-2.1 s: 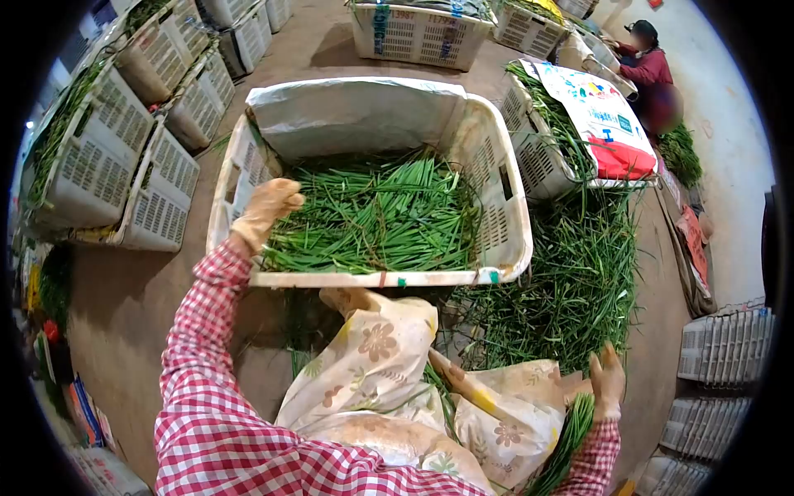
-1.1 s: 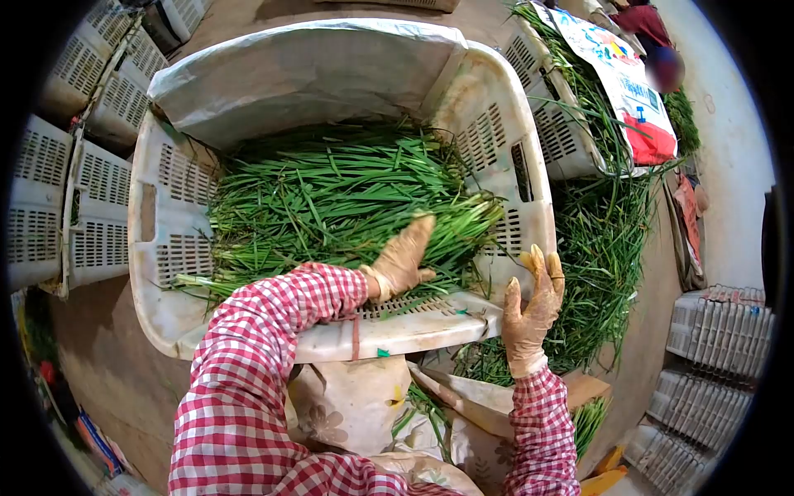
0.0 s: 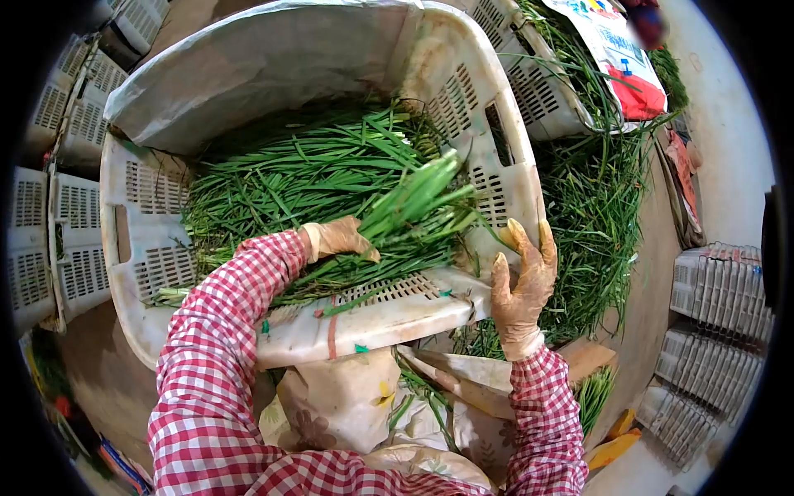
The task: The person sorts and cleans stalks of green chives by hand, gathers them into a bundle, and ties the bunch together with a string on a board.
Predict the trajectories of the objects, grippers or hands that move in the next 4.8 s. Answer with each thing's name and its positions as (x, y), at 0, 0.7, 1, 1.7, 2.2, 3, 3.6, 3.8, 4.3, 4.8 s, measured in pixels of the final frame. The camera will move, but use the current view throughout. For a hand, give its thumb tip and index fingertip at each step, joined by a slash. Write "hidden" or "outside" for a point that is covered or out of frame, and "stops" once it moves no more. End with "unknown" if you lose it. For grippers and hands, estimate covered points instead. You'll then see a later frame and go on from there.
white plastic crate with paper lining: (325, 192) (283, 173) stops
large loose bunch of green chives: (391, 223) (349, 200) (351, 200) (381, 212) (378, 216) (312, 49) (332, 93) (258, 19) outside outside
left hand: (367, 265)/(373, 246) (315, 224)/(327, 223) (318, 220)/(327, 221) (350, 285)/(358, 246) (352, 274)/(337, 227) (349, 101)/(380, 69) (291, 89)/(312, 70) (297, 37)/(373, 3) (484, 453)/(552, 437) (416, 475)/(494, 427)
right hand: (501, 258)/(518, 226) (420, 184)/(436, 199) (432, 192)/(439, 217) (428, 159)/(395, 180) unknown

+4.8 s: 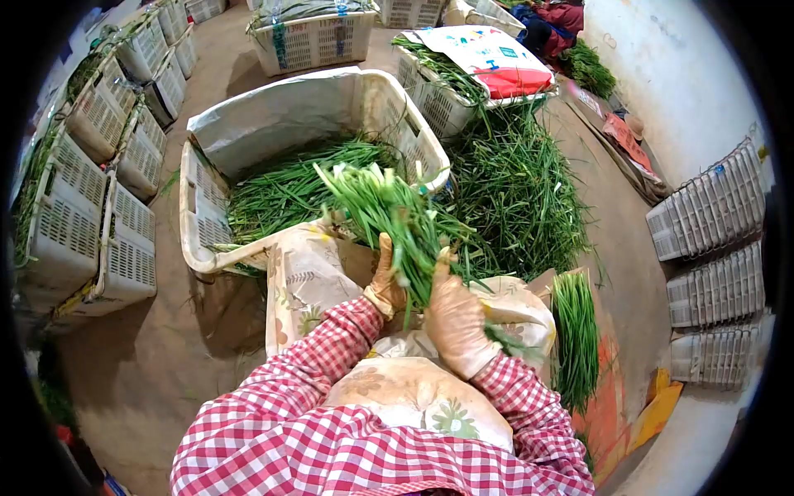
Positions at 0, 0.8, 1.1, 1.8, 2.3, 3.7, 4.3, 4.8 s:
large loose bunch of green chives: (399, 229) (364, 302) (349, 300) (340, 292) (344, 292) (362, 295) stops
left hand: (378, 235)/(433, 230) (313, 347)/(336, 341) (304, 348)/(328, 329) (302, 344)/(326, 319) (298, 339)/(326, 325) (316, 349)/(340, 334) (290, 335)/(331, 315) (282, 330)/(330, 312)
right hand: (442, 299)/(456, 251) (516, 239)/(466, 215) (490, 196)/(469, 204) (419, 261)/(413, 253) (416, 267)/(418, 227) (487, 232)/(461, 218) (530, 183)/(534, 170) (512, 203)/(511, 195)

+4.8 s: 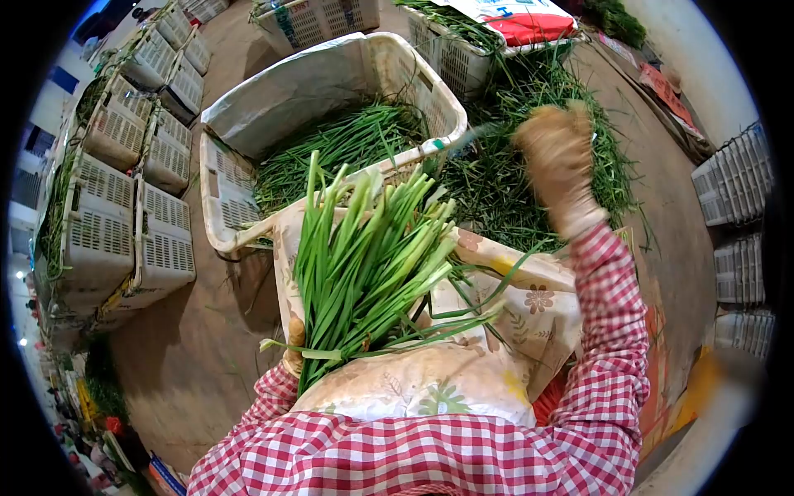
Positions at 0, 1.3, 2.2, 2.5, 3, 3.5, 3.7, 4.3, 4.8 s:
large loose bunch of green chives: (362, 267) (374, 263) (392, 273) (383, 272) (384, 277) (386, 275) (381, 268) (372, 265) (428, 257)
left hand: (282, 301)/(335, 280) (310, 298)/(353, 282) (329, 316)/(361, 307) (331, 305)/(356, 298) (332, 299)/(356, 289) (327, 295)/(352, 292) (325, 296)/(350, 292) (335, 326)/(345, 295) (388, 325)/(383, 252)
right hand: (526, 148)/(523, 139) (529, 106)/(512, 122) (415, 198)/(411, 201) (570, 81)/(566, 82) (414, 191)/(425, 188) (599, 77)/(606, 73) (525, 145)/(527, 138) (542, 164)/(543, 159) (447, 209)/(397, 209)

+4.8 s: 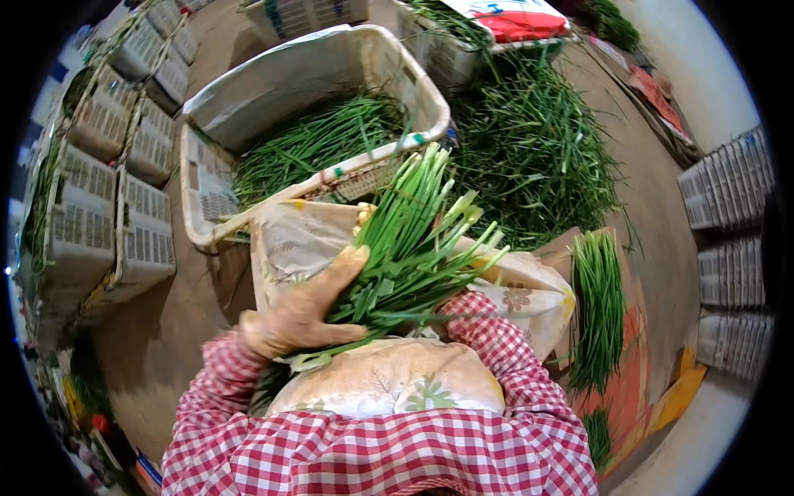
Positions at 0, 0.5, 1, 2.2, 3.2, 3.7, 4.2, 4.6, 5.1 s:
large loose bunch of green chives: (403, 254) (389, 270) (358, 253) (364, 286) (336, 284) (334, 282) (312, 283) (333, 276) (336, 273)
left hand: (361, 322)/(357, 248) (306, 290)/(349, 277) (332, 317)/(342, 277) (308, 335)/(327, 315) (288, 326)/(309, 315) (274, 316)/(300, 304) (277, 309)/(307, 299) (279, 306)/(313, 300) (292, 331)/(313, 311)
right hand: (424, 206)/(373, 204) (461, 147)/(423, 154) (414, 228)/(415, 212) (471, 150)/(461, 154) (560, 135)/(557, 115) (473, 200)/(473, 202) (393, 301)/(361, 277) (387, 251)/(383, 237) (533, 151)/(531, 155)

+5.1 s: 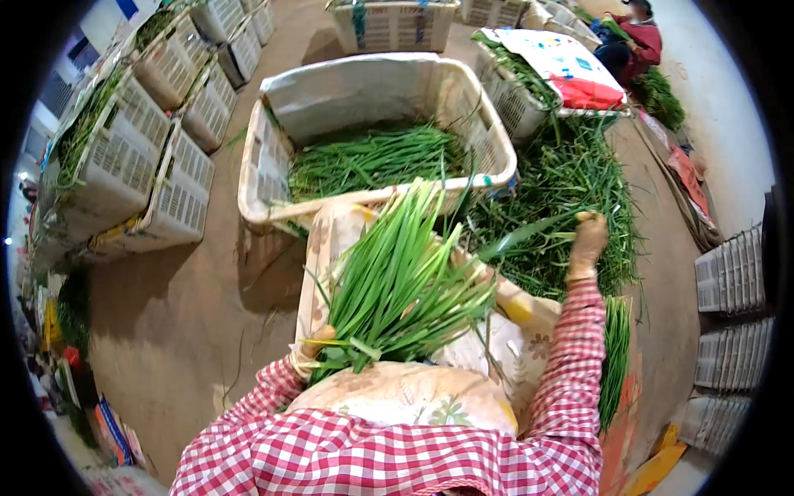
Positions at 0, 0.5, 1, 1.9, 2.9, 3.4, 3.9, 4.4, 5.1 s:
large loose bunch of green chives: (397, 283) (406, 284) (421, 291) (413, 292) (415, 303) (409, 297) (399, 293) (398, 286) (423, 289)
left hand: (341, 328)/(363, 314) (381, 342)/(383, 304) (389, 344)/(392, 308) (365, 326)/(368, 305) (352, 318)/(375, 305) (322, 307)/(360, 295) (311, 299)/(350, 285) (326, 293)/(348, 280) (379, 275)/(414, 291)
right hand: (583, 214)/(579, 217) (500, 239)/(494, 237) (559, 202)/(557, 199) (580, 227)/(574, 216) (570, 214)/(568, 218) (488, 227)/(489, 226) (592, 195)/(594, 195) (664, 201)/(658, 209) (696, 185)/(675, 211)

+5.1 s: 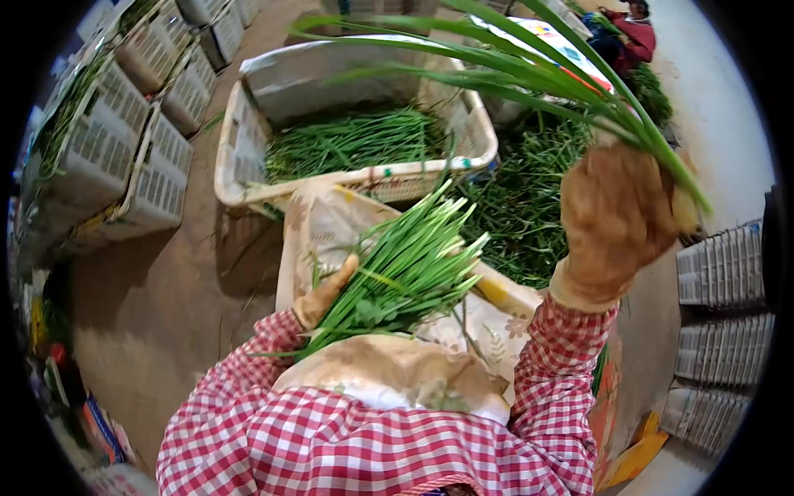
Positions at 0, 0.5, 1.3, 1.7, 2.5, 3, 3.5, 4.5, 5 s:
large loose bunch of green chives: (399, 270) (399, 266) (362, 257) (437, 211) (552, 272) (527, 287) (529, 296) (524, 289) (527, 295)
left hand: (354, 255)/(391, 272) (325, 264)/(355, 261) (324, 312)/(325, 301) (418, 264)/(404, 217) (454, 183)/(457, 191) (506, 252)/(515, 248) (344, 67)/(371, 63) (519, 223)/(498, 224) (442, 108)/(463, 117)
right hand: (685, 168)/(663, 192) (495, 240)/(492, 257) (494, 261)/(481, 261) (422, 266)/(423, 235) (549, 288)/(536, 265) (534, 319)/(516, 300) (539, 322)/(519, 302) (537, 325)/(518, 301) (556, 313)/(523, 280)

